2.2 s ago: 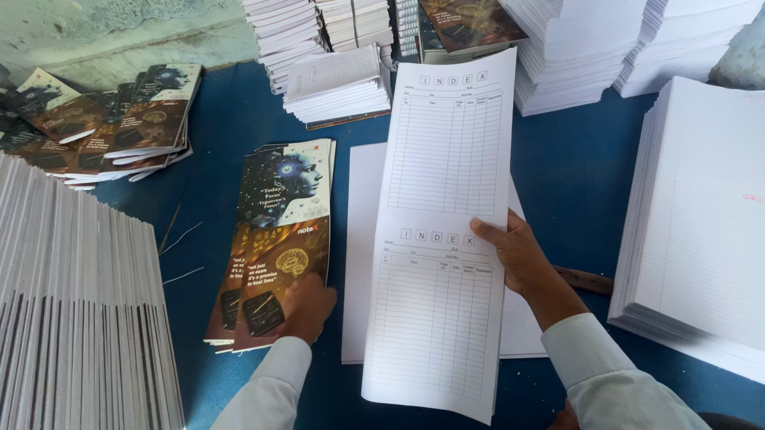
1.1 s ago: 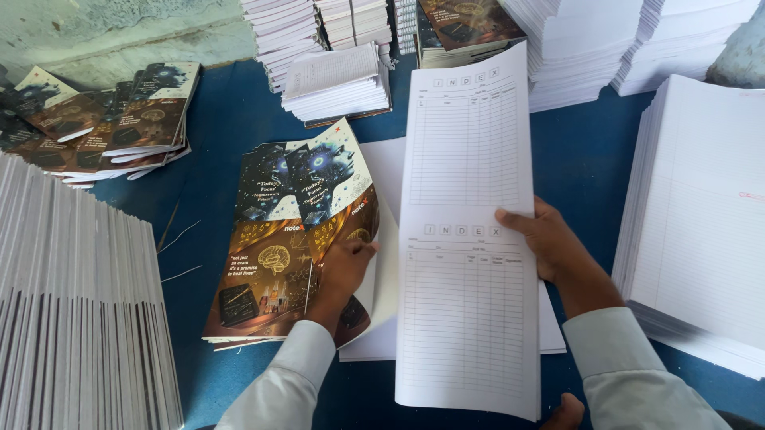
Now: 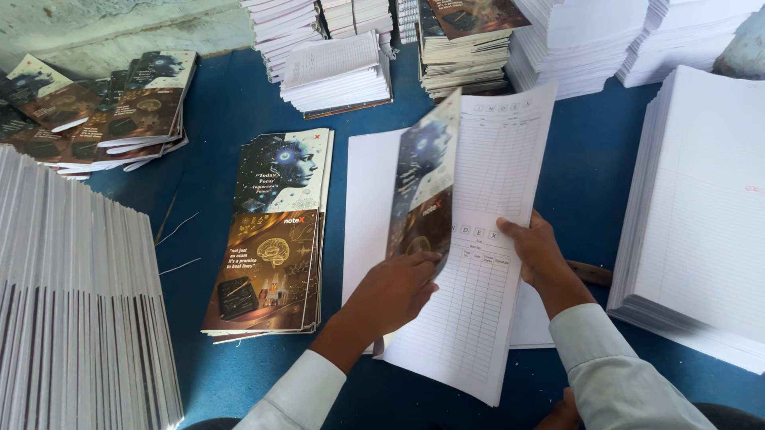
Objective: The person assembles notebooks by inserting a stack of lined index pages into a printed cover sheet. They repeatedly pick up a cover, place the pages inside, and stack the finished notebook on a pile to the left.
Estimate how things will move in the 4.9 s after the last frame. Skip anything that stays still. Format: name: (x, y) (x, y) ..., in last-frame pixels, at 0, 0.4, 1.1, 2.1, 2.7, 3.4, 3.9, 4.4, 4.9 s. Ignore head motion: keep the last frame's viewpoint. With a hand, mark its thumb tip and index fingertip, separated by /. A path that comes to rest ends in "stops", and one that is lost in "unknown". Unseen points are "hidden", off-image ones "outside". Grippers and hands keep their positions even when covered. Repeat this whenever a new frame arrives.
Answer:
folded bundle of index pages: (480, 245) (479, 247) (469, 251) (492, 230) (499, 213) (453, 45) (463, 42) (469, 38) hidden
printed noteX cover sheet: (421, 215) (405, 232) (407, 238) (421, 237) (426, 232) (444, 235) stops
left hand: (438, 290)/(429, 280) (398, 267)/(370, 253) (399, 261)/(391, 260) (367, 236)/(371, 229) (369, 237)/(376, 223) (372, 229)/(392, 229) (369, 228)/(386, 226) (368, 227)/(387, 225) (366, 225)/(380, 223)
right hand: (499, 220)/(506, 208) (496, 224)/(502, 213) (479, 230)/(481, 218) (479, 225)/(475, 216) (481, 221)/(476, 210) (479, 229)/(472, 212) (477, 234)/(471, 215) stops

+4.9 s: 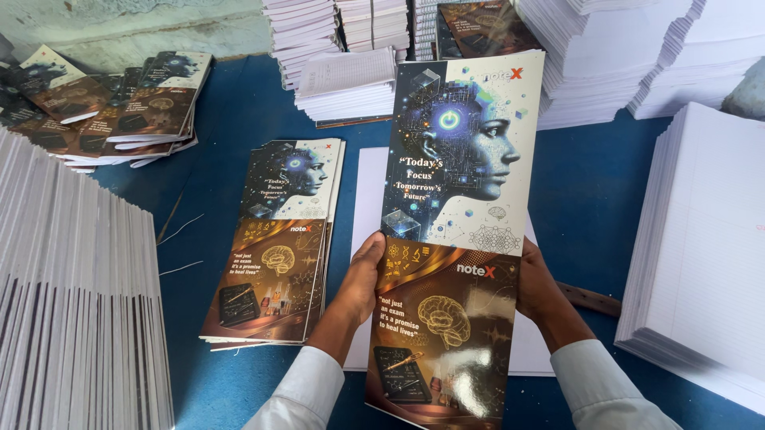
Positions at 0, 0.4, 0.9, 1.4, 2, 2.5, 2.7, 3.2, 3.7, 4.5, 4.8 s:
printed noteX cover sheet: (454, 245) (456, 244) (458, 242) (453, 239) (443, 237) (424, 226) (406, 223) (151, 219) outside outside outside
left hand: (378, 235)/(390, 234) (381, 232)/(400, 239) (400, 238)/(408, 240) (394, 236)/(399, 237) (388, 231)/(393, 231) (370, 224)/(368, 197) (347, 219)/(346, 185) (32, 231)/(44, 188) outside outside outside
right hand: (489, 251)/(481, 235) (489, 255)/(483, 237) (504, 241)/(490, 236) (497, 226)/(485, 217) (481, 243)/(477, 219) (471, 233)/(465, 204) (483, 214)/(456, 199) (465, 217)/(436, 217) (448, 258)/(443, 258) (472, 256)/(474, 258) (463, 262)/(470, 263)

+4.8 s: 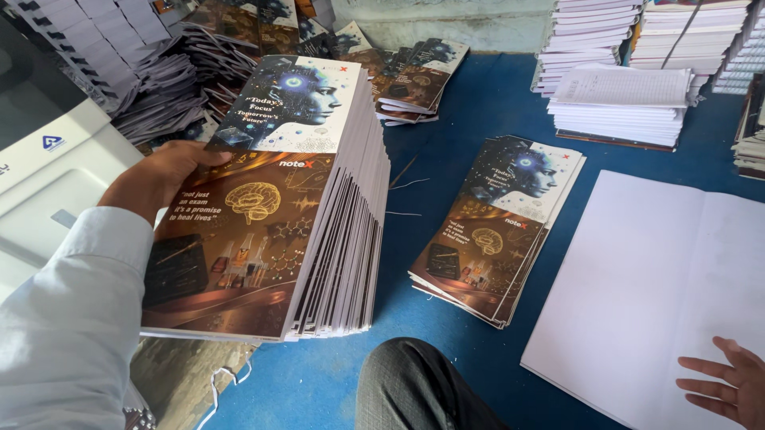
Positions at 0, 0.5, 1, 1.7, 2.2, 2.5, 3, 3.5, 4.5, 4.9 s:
large white index sheet: (679, 301) (679, 301) (679, 301) (679, 301) (679, 301) (679, 301) (678, 305) (684, 307) (697, 307) (698, 309)
left hand: (228, 155)/(228, 161) (232, 159)/(230, 132) (245, 161)/(245, 142) (430, 139)/(451, 109) (610, 216)/(625, 196) (591, 283)/(591, 265) (550, 325)/(540, 318) (560, 320)/(548, 309) (612, 314)/(592, 321) (601, 309)/(581, 313)
right hand: (729, 341)/(728, 346) (726, 338)/(730, 345) (741, 337)/(741, 343) (745, 335)/(726, 333) (737, 338)/(729, 336) (692, 355)/(706, 339) (643, 380)/(667, 348) (642, 384)/(662, 351) (609, 350)/(602, 347) (620, 348)/(619, 355)

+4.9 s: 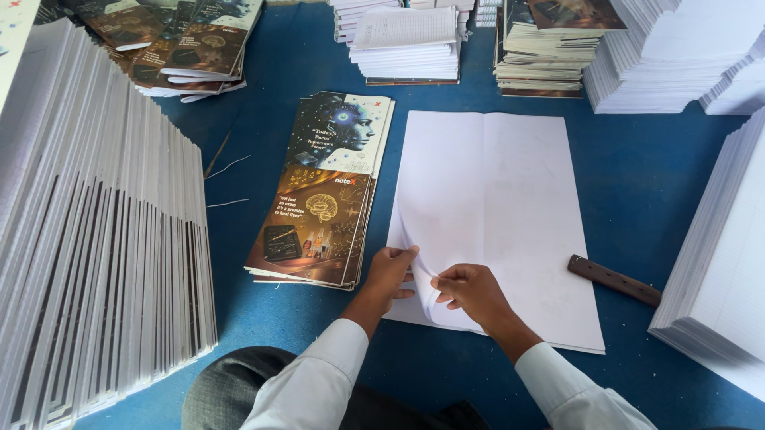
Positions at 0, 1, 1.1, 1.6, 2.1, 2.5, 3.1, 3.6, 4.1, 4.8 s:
folded bundle of lined pages: (736, 257) (736, 257) (736, 257) (736, 257) (736, 257) outside outside outside outside outside
left hand: (416, 248)/(407, 255) (410, 248)/(406, 247) (407, 248)/(405, 249) (407, 248)/(406, 249) (407, 251)/(407, 255) (406, 251)/(405, 254) (406, 252)/(406, 256) (403, 252)/(403, 256) stops
right hand: (433, 279)/(436, 284) (434, 271)/(437, 279) (446, 262)/(446, 268) (546, 218)/(549, 221) (663, 247)/(704, 255) (703, 273)/(731, 281) (677, 289)/(696, 292) outside (748, 274)/outside outside

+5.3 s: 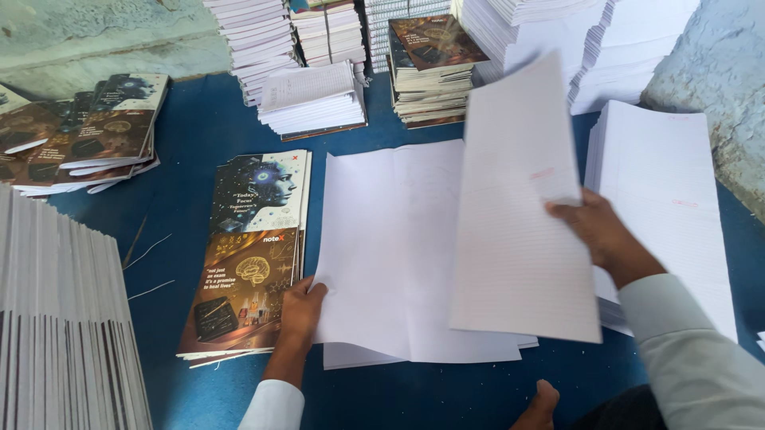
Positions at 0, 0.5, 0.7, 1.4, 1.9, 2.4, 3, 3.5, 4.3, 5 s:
large white index sheet: (404, 251) (386, 256) (386, 253) (378, 259) (399, 251) (422, 258) (423, 257) (409, 260) (407, 257) (401, 248)
folded bundle of lined pages: (521, 209) (441, 239) (434, 242) (434, 251) (446, 255) (471, 255) (469, 242) (451, 257) stops
left hand: (324, 287)/(327, 279) (331, 283)/(331, 277) (333, 281)/(330, 271) (350, 279)/(354, 269) (415, 282)/(417, 280) (382, 278)/(369, 268) (412, 289)/(399, 265) (395, 278)/(387, 260) (396, 254)/(393, 240) (364, 224)/(375, 228)
right hand: (547, 205)/(549, 193) (460, 236)/(464, 226) (457, 242)/(462, 232) (454, 250)/(458, 241) (454, 256)/(457, 248) (455, 258)/(455, 249) (456, 251)/(458, 252) (450, 261)/(454, 253) (448, 260)/(453, 257) (445, 250)/(443, 243)

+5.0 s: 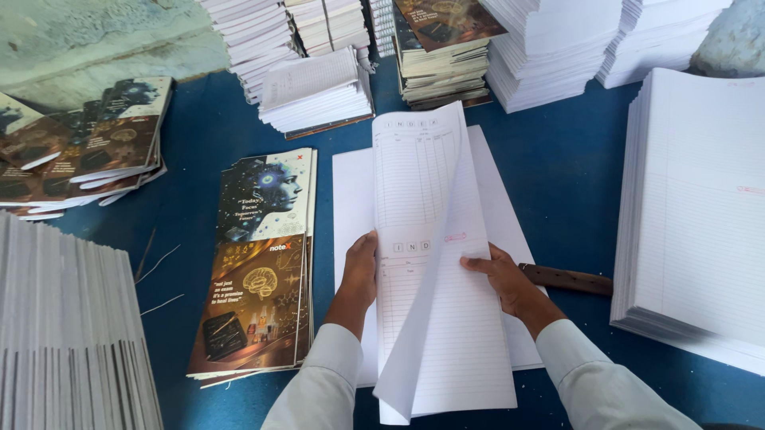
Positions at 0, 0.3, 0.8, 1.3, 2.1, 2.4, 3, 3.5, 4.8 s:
large white index sheet: (412, 257) (388, 255) (397, 250) (398, 248) (405, 245) (420, 240) (445, 230) (441, 232) (420, 237)
folded bundle of lined pages: (464, 275) (451, 255) (453, 249) (454, 248) (458, 264) (468, 367) hidden hidden (420, 237)
left hand: (372, 233)/(384, 235) (377, 230)/(388, 229) (378, 216)/(386, 219) (375, 214)/(383, 217) (379, 210)/(381, 213) (388, 217)/(387, 213) (394, 224)/(399, 215) (391, 227)/(395, 215) (377, 231)/(378, 222)
right hand: (460, 259)/(459, 249) (458, 257)/(456, 244) (458, 254)/(456, 242) (457, 253)/(455, 242) (454, 254)/(451, 243) (449, 251)/(431, 248) (460, 230)/(434, 238) (504, 207)/(464, 198) (475, 208)/(449, 200)

